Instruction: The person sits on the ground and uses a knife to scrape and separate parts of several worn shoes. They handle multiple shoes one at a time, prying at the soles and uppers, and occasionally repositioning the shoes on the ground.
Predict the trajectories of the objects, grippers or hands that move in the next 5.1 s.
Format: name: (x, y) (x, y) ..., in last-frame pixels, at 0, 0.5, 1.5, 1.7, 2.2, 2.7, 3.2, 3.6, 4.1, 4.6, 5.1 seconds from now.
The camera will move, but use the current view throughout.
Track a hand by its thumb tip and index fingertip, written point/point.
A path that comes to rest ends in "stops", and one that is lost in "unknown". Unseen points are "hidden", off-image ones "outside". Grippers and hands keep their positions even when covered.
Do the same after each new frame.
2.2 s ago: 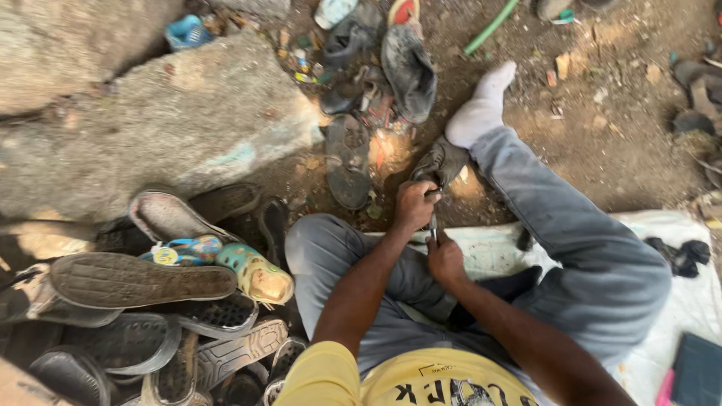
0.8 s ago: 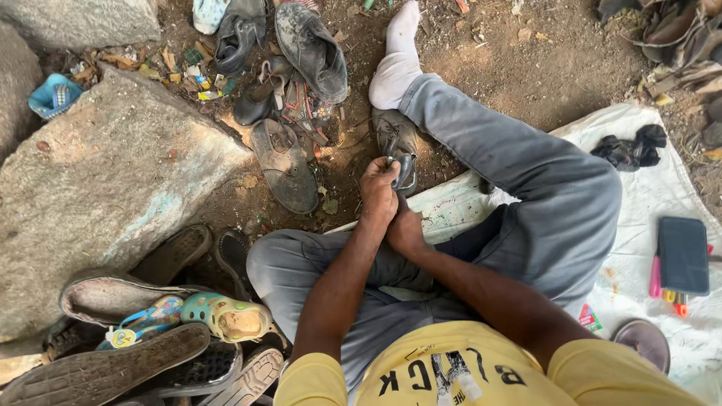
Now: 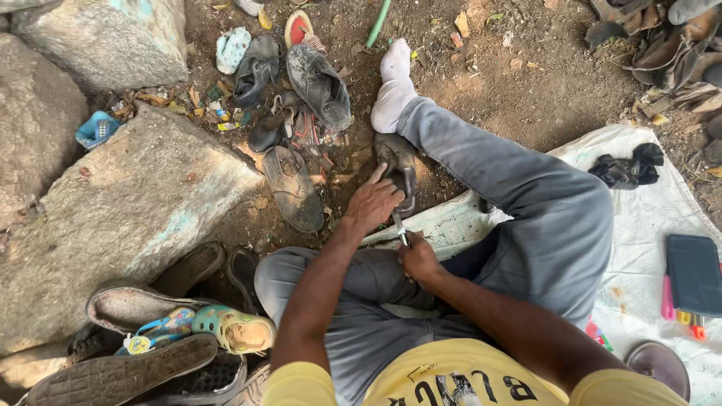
knife: (400, 230) (408, 189) (385, 180) (381, 196) (376, 205) (385, 202) (391, 185) (387, 195) (387, 222) (387, 229) (391, 224)
worn black shoe: (396, 169) (350, 174) (345, 167) (344, 169) (345, 171) (349, 169) (360, 172) (363, 171) (357, 171) stops
left hand: (392, 197)/(395, 199) (396, 174)/(387, 169) (366, 157)/(368, 156) (355, 155)/(357, 153) (348, 159)/(348, 155) (364, 181)/(361, 168) (373, 173)/(361, 170) (369, 173)/(362, 175) (364, 170)/(364, 172) (359, 165)/(362, 168) (342, 163)/(349, 159)
right hand: (398, 245)/(398, 246) (408, 197)/(411, 185) (385, 190)/(391, 183) (386, 209)/(391, 201) (379, 222)/(385, 214) (388, 214)/(395, 209) (396, 198)/(401, 189) (391, 207)/(397, 200) (392, 238)/(397, 225) (391, 243)/(397, 232) (387, 241)/(395, 229)

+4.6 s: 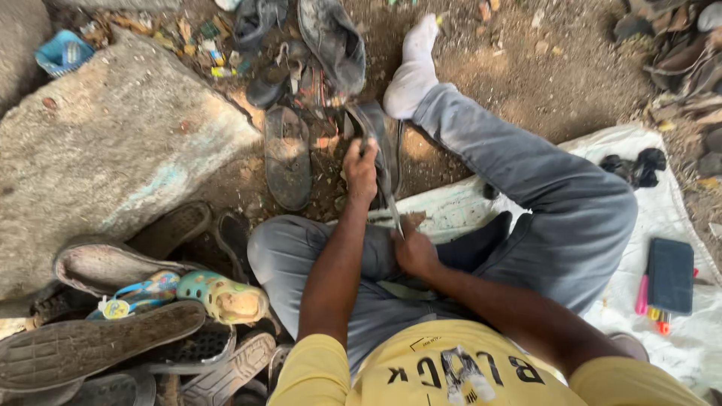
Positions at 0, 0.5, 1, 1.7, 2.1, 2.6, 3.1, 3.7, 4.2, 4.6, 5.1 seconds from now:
knife: (394, 214) (397, 209) (424, 176) (499, 100) (375, 132) (380, 159) (386, 180) (395, 209) (453, 238) (410, 186) (400, 186)
worn black shoe: (371, 147) (366, 148) (358, 162) (355, 171) (350, 166) (350, 170) (337, 185) (341, 221) (350, 269) (351, 174) (341, 172)
left hand: (374, 144)/(376, 147) (354, 139)/(360, 136) (347, 146)/(344, 153) (372, 155)/(359, 153) (372, 146)/(363, 152) (368, 149)/(360, 154) (357, 162)/(346, 166) (367, 208)/(354, 206) (331, 247)/(327, 244) (365, 143)/(331, 136) (386, 137)/(359, 129)
right hand: (397, 228)/(404, 218) (392, 226)/(401, 215) (416, 205)/(427, 185) (498, 125)/(503, 123) (386, 153)/(389, 147) (388, 172)/(393, 172) (389, 207)/(393, 207) (418, 230)/(404, 209) (468, 242)/(456, 222) (411, 209)/(417, 189) (409, 207)/(408, 183)

